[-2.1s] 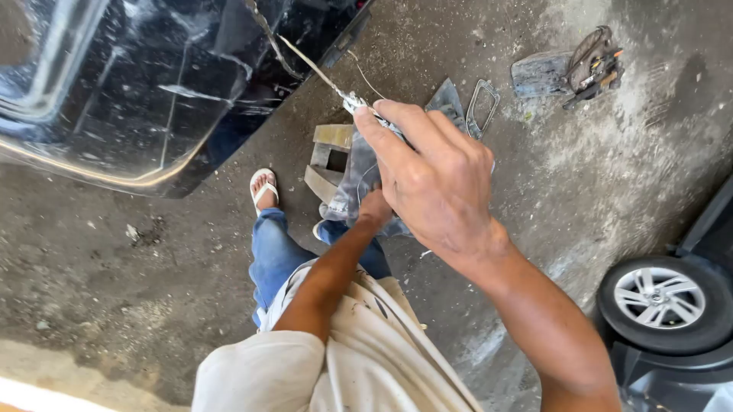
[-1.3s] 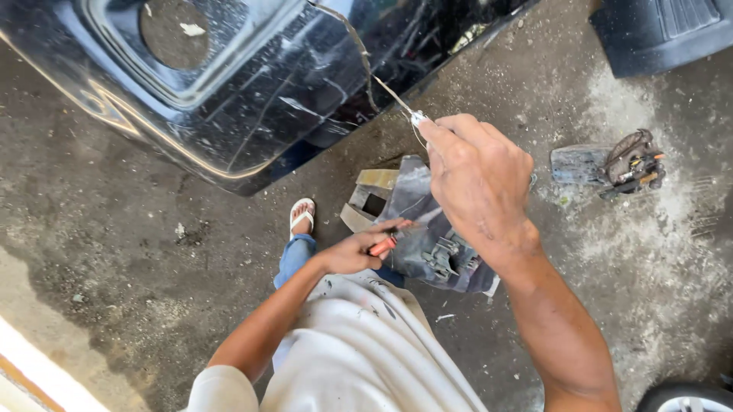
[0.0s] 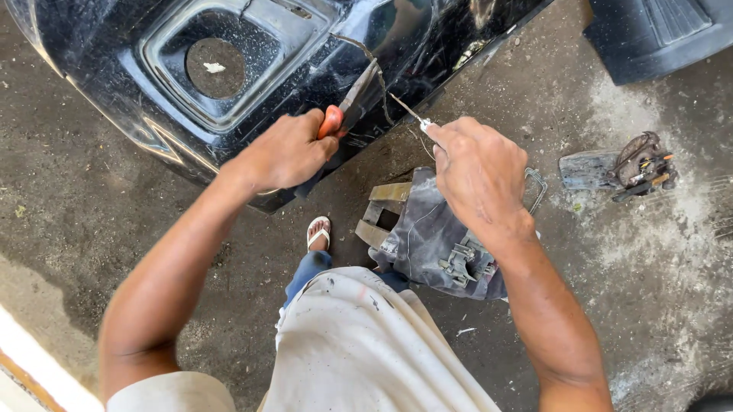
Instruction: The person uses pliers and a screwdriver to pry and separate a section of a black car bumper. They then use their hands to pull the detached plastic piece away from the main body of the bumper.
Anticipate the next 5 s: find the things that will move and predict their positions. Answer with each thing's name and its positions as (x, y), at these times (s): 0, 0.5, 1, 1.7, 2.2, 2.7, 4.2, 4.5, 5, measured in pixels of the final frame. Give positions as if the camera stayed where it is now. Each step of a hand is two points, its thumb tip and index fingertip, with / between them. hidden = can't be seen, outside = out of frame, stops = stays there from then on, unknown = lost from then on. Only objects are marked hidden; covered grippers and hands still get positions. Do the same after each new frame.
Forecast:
orange-handled long-nose pliers: (337, 118) (367, 82) (391, 72) (347, 96) (327, 108) (341, 125) (416, 108) (421, 112) (368, 121)
screwdriver with whitish handle: (424, 124) (427, 125) (431, 126) (432, 129) (428, 128) (436, 126) (435, 142) (436, 140) (443, 143)
left hand: (333, 138)/(327, 134) (346, 110)/(328, 116) (356, 115)/(357, 112) (320, 120)/(321, 111) (313, 126)/(314, 108) (341, 158)/(331, 148) (391, 133)/(388, 132) (398, 139)/(397, 131) (369, 133)/(348, 135)
right hand: (438, 150)/(428, 129) (440, 148)/(431, 131) (446, 150)/(434, 131) (445, 153)/(435, 134) (438, 152)/(433, 133) (446, 150)/(443, 131) (450, 157)/(440, 142) (449, 157)/(442, 141) (453, 158)/(446, 144)

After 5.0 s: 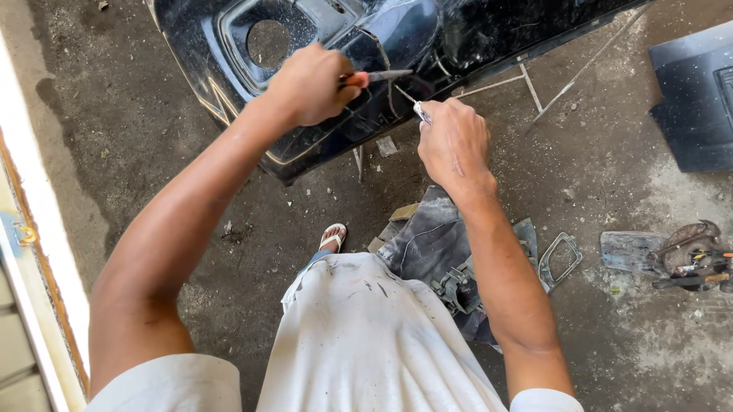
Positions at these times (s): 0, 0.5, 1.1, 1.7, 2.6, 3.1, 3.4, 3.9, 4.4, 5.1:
orange-handled long-nose pliers: (360, 79) (340, 86) (333, 83) (334, 84) (339, 94) (335, 97) (335, 97) (330, 89) (330, 82) (334, 84)
screwdriver with whitish handle: (417, 105) (419, 104) (418, 104) (413, 101) (414, 104) (401, 100) (406, 106) (403, 95) (415, 109) (419, 121)
left hand: (357, 88)/(342, 89) (320, 105)/(322, 65) (326, 100)/(317, 81) (325, 102)/(321, 92) (320, 121)/(325, 103) (316, 124)/(318, 107) (315, 123)/(320, 107) (316, 112)/(322, 97) stops
right hand: (425, 122)/(422, 109) (422, 124)/(425, 108) (422, 125)/(429, 108) (414, 123)/(423, 106) (419, 115)/(420, 107) (399, 115)/(409, 100) (404, 120)/(410, 114) (402, 121)/(411, 102) (414, 136)/(424, 120) (415, 145)/(427, 131)

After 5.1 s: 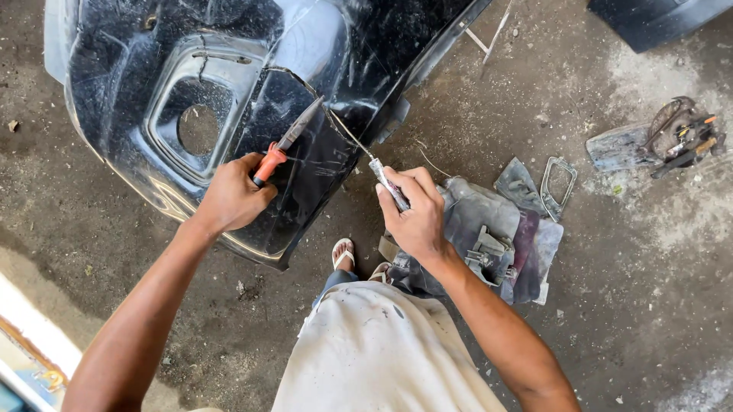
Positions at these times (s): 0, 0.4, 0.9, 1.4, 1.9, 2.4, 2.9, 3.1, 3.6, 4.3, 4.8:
screwdriver with whitish handle: (374, 164) (377, 153) (372, 171) (363, 156) (357, 155) (363, 144) (325, 133) (333, 158) (311, 132) (333, 134) (329, 156)
left hand: (268, 189)/(270, 167) (270, 185)/(268, 167) (277, 185)/(272, 167) (283, 197)/(276, 175) (285, 198)/(277, 176) (284, 202)/(279, 176) (276, 192)/(271, 170) (275, 200)/(272, 174) stops
right hand: (381, 187)/(386, 170) (384, 181)/(390, 162) (377, 194)/(383, 178) (380, 181)/(369, 162) (367, 172)/(374, 163) (373, 155)/(378, 149) (355, 174)/(340, 140) (345, 174)/(351, 164) (326, 167)/(315, 138) (350, 153)/(344, 135) (327, 163)/(332, 177)

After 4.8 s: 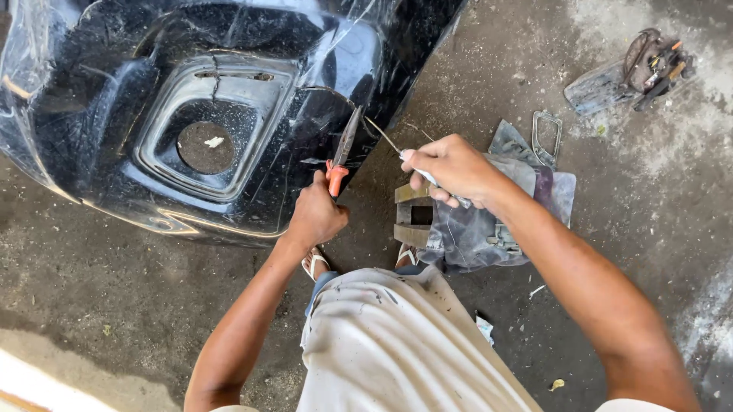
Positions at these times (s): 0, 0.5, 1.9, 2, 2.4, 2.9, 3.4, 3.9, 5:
right hand: (408, 161)/(406, 173) (439, 182)/(425, 148) (418, 166)/(420, 147) (427, 171)/(419, 147) (419, 156)/(416, 160) (420, 183)/(432, 165) (440, 183)/(422, 161) (433, 157)/(424, 151) (430, 158)/(421, 149)

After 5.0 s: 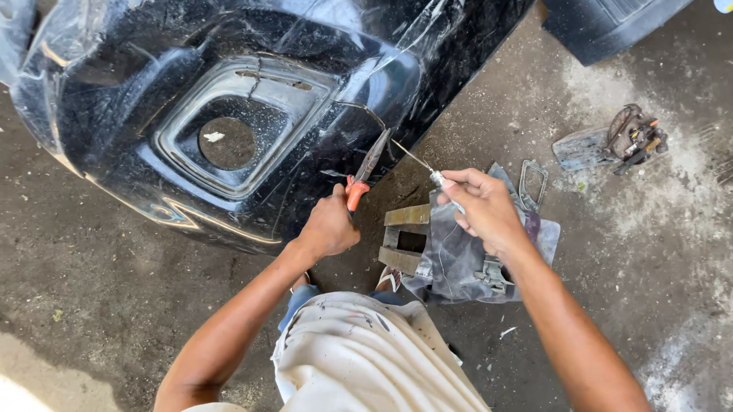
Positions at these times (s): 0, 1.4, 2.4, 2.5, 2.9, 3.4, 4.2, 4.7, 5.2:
screwdriver with whitish handle: (435, 175) (432, 175) (434, 166) (432, 164) (429, 174) (421, 176) (417, 181) (427, 179) (424, 174)
right hand: (449, 185)/(440, 175) (446, 198)/(450, 180) (460, 191)/(456, 176) (455, 193)/(453, 171) (442, 182)/(444, 193) (439, 177)/(427, 200) (417, 186)/(419, 199) (439, 203)/(442, 188) (436, 199)/(440, 176)

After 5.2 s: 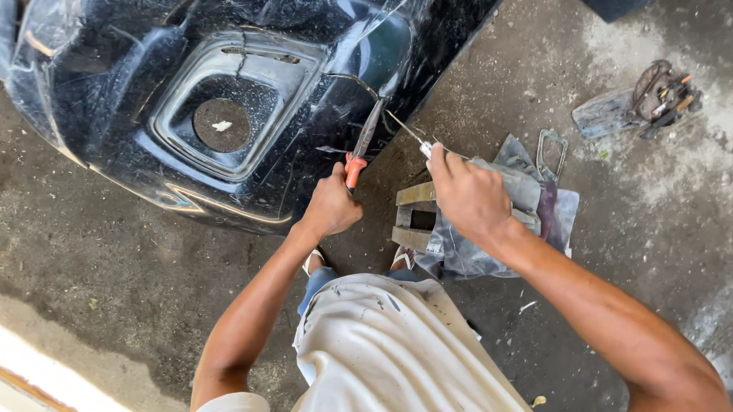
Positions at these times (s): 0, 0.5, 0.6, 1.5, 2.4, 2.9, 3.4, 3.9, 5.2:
right hand: (437, 170)/(440, 146) (437, 157)/(437, 137) (448, 166)/(435, 143) (438, 173)/(427, 148) (438, 154)/(450, 162) (450, 185)/(432, 155) (440, 158)/(434, 137) (432, 151)/(427, 129) (435, 154)/(430, 136)

